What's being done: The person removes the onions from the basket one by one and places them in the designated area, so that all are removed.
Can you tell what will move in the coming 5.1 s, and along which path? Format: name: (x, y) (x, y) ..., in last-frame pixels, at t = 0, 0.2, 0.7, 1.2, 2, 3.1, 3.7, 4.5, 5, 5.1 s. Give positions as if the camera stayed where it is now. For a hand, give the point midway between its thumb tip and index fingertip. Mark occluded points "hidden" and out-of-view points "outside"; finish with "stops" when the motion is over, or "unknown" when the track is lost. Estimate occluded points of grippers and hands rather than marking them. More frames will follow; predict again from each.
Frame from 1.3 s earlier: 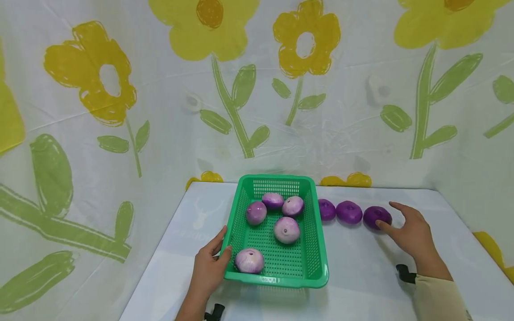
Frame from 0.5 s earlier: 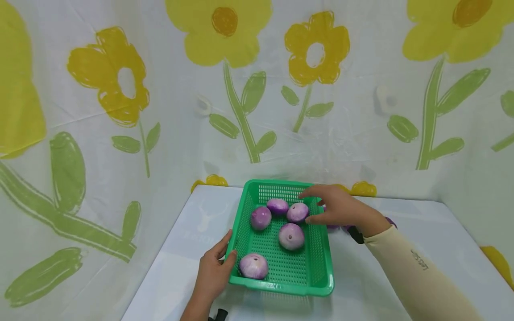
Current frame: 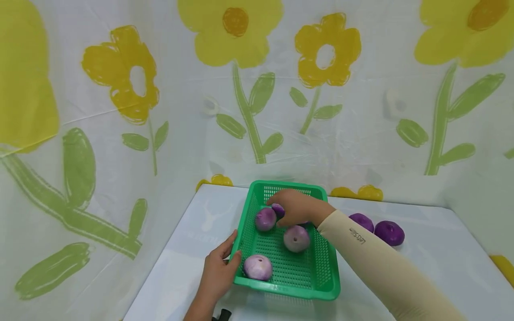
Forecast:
purple onion: (265, 219) (265, 219) (263, 220) (262, 225) (266, 230) (289, 233) (333, 221) (350, 238) (343, 242) (342, 242)
right hand: (270, 216) (261, 214) (256, 221) (258, 229) (262, 230) (288, 231) (337, 220) (356, 237) (344, 242) (343, 242)

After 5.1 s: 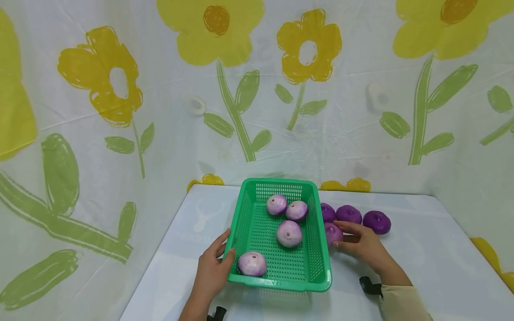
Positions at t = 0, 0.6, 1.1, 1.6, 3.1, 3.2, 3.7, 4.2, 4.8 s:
right hand: (333, 234) (330, 235) (330, 234) (331, 233) (337, 231) (336, 228) (297, 220) (263, 248) (248, 265)

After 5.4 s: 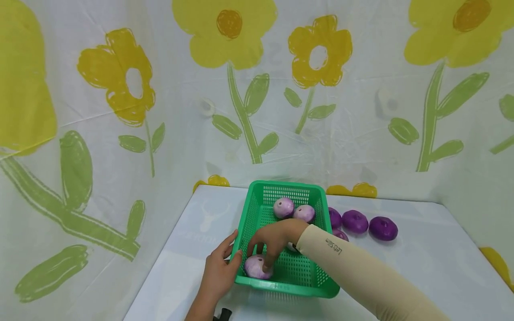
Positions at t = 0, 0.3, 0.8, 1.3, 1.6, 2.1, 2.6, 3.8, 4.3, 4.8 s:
pale purple onion: (259, 267) (260, 266) (266, 253) (285, 239) (300, 227) (327, 220) (357, 230) (365, 239) stops
right hand: (254, 267) (256, 266) (262, 254) (282, 238) (298, 227) (327, 220) (359, 230) (368, 238) stops

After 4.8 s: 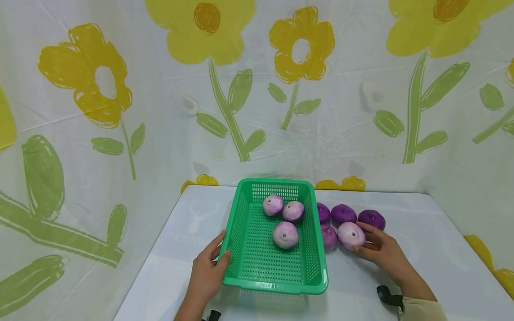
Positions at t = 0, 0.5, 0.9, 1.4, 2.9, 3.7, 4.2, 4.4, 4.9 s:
right hand: (353, 235) (350, 236) (349, 237) (349, 238) (354, 240) (323, 219) (278, 222) (271, 227) (272, 240)

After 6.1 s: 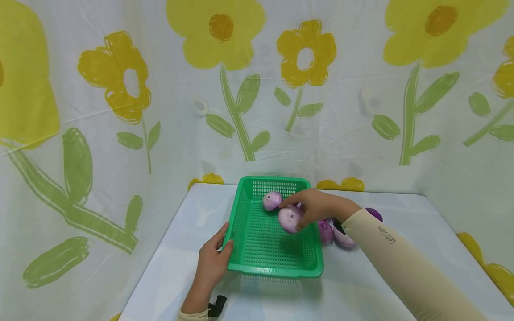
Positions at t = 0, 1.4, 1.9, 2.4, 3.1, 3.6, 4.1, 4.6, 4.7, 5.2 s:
pale purple onion: (291, 218) (373, 227) (376, 234) (377, 236) (375, 236) stops
right hand: (286, 220) (372, 226) (376, 234) (376, 236) (374, 236) (374, 238) (378, 237) (377, 227) (368, 220) (311, 191)

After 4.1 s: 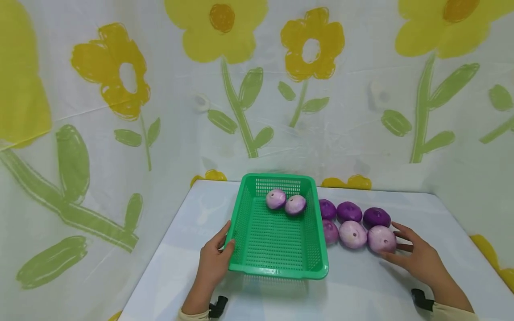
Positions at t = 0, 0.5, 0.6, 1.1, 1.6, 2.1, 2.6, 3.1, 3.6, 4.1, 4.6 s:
pale purple onion: (275, 199) (275, 199) (275, 199) (275, 199) (275, 199) (273, 200) (272, 202) (272, 200) (289, 197) (316, 197) (349, 217)
right hand: (386, 238) (385, 228) (375, 221) (315, 190) (276, 191) (271, 196) (269, 200) (268, 199) (286, 196) (316, 197) (351, 218)

